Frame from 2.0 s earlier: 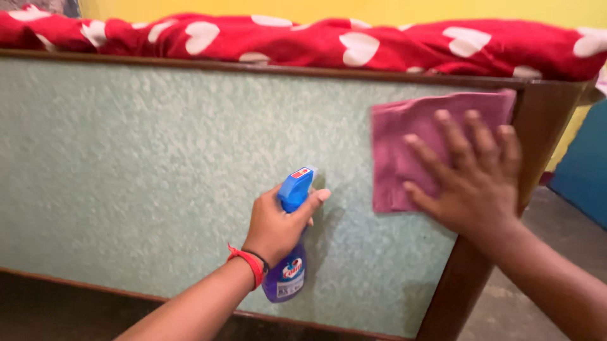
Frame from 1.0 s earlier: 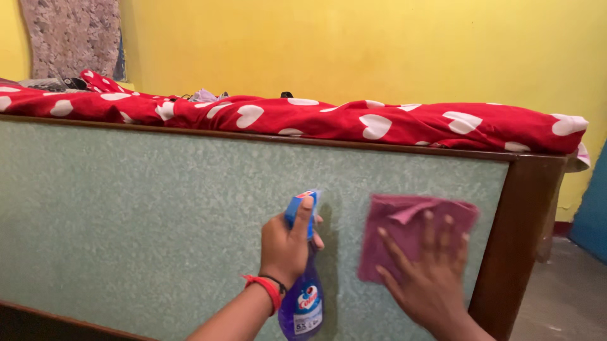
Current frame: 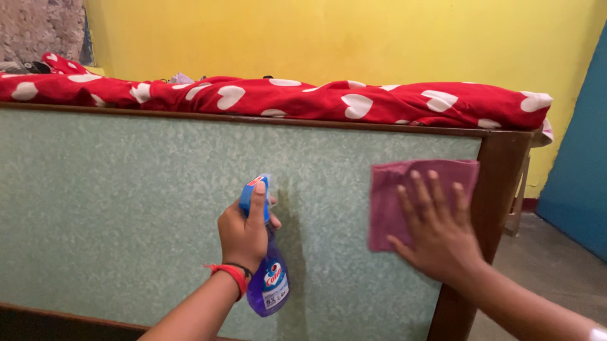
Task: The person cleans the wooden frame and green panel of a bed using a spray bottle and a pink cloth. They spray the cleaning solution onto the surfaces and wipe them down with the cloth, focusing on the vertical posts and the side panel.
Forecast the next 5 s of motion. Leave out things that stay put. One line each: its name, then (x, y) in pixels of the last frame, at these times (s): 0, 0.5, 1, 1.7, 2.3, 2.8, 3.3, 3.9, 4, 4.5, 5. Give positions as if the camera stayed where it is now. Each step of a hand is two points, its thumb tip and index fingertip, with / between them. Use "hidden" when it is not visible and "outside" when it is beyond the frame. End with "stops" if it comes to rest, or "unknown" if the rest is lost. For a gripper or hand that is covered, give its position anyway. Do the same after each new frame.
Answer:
blue spray bottle: (264, 248) (259, 248) (268, 244) (253, 250) (248, 255) (248, 255) (229, 257) (244, 281) (255, 282) (300, 253) (269, 274)
pink cloth: (422, 207) (293, 171) (428, 180) (278, 145) (392, 202) (386, 204) (247, 190) (405, 262) (410, 257) (410, 256) (395, 259)
left hand: (261, 185)/(273, 205) (258, 186)/(268, 206) (265, 179)/(276, 201) (252, 185)/(261, 205) (251, 186)/(260, 211) (249, 187)/(258, 213) (231, 192)/(240, 214) (262, 213)/(265, 236) (281, 221)/(279, 240) (323, 198)/(315, 218) (283, 222)/(283, 231)
right hand: (387, 239)/(400, 185) (280, 213)/(268, 163) (392, 217)/(393, 167) (261, 189)/(249, 139) (372, 241)/(360, 196) (364, 241)/(353, 200) (243, 233)/(234, 202) (398, 297)/(383, 265) (411, 291)/(394, 267) (412, 286)/(392, 265) (384, 283)/(370, 260)

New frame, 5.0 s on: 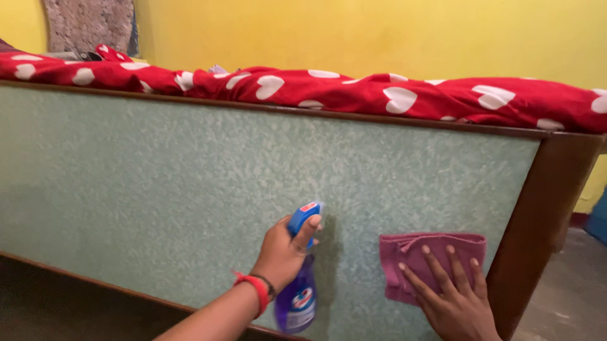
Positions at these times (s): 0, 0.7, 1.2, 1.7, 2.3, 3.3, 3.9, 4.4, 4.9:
blue spray bottle: (299, 270) outside outside outside outside outside outside hidden hidden
pink cloth: (432, 269) outside outside (389, 340) outside (370, 331) (373, 228) (373, 196) (370, 197)
left hand: (318, 219)/(315, 229) outside outside outside outside outside/(354, 312) (361, 255)/(359, 213) (362, 223)/(363, 180) (369, 221)/(363, 188)
right hand: (417, 293)/(404, 267) outside outside outside outside/(376, 338) outside/(366, 321) (378, 253)/(368, 219) (369, 229)/(366, 184) (373, 243)/(366, 193)

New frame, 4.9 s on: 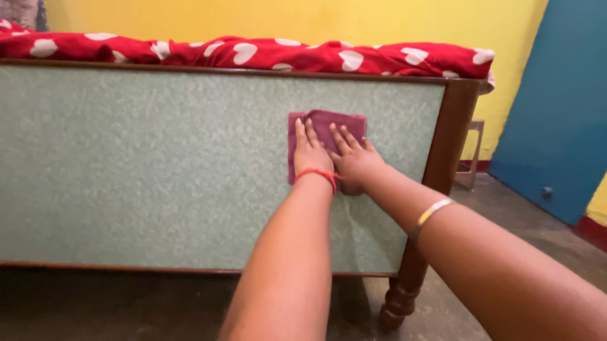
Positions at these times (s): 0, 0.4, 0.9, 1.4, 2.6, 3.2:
pink cloth: (326, 148) (316, 141) (236, 131) (340, 132) (284, 117) (352, 111)
left hand: (327, 167)/(319, 143) (308, 158)/(303, 129) (241, 153)/(221, 118) (343, 155)/(346, 122) (291, 149)/(285, 111) (334, 139)/(343, 109)
right hand: (332, 181)/(323, 144) (319, 162)/(308, 134) (242, 150)/(233, 121) (348, 155)/(352, 121) (292, 148)/(293, 111) (346, 132)/(356, 103)

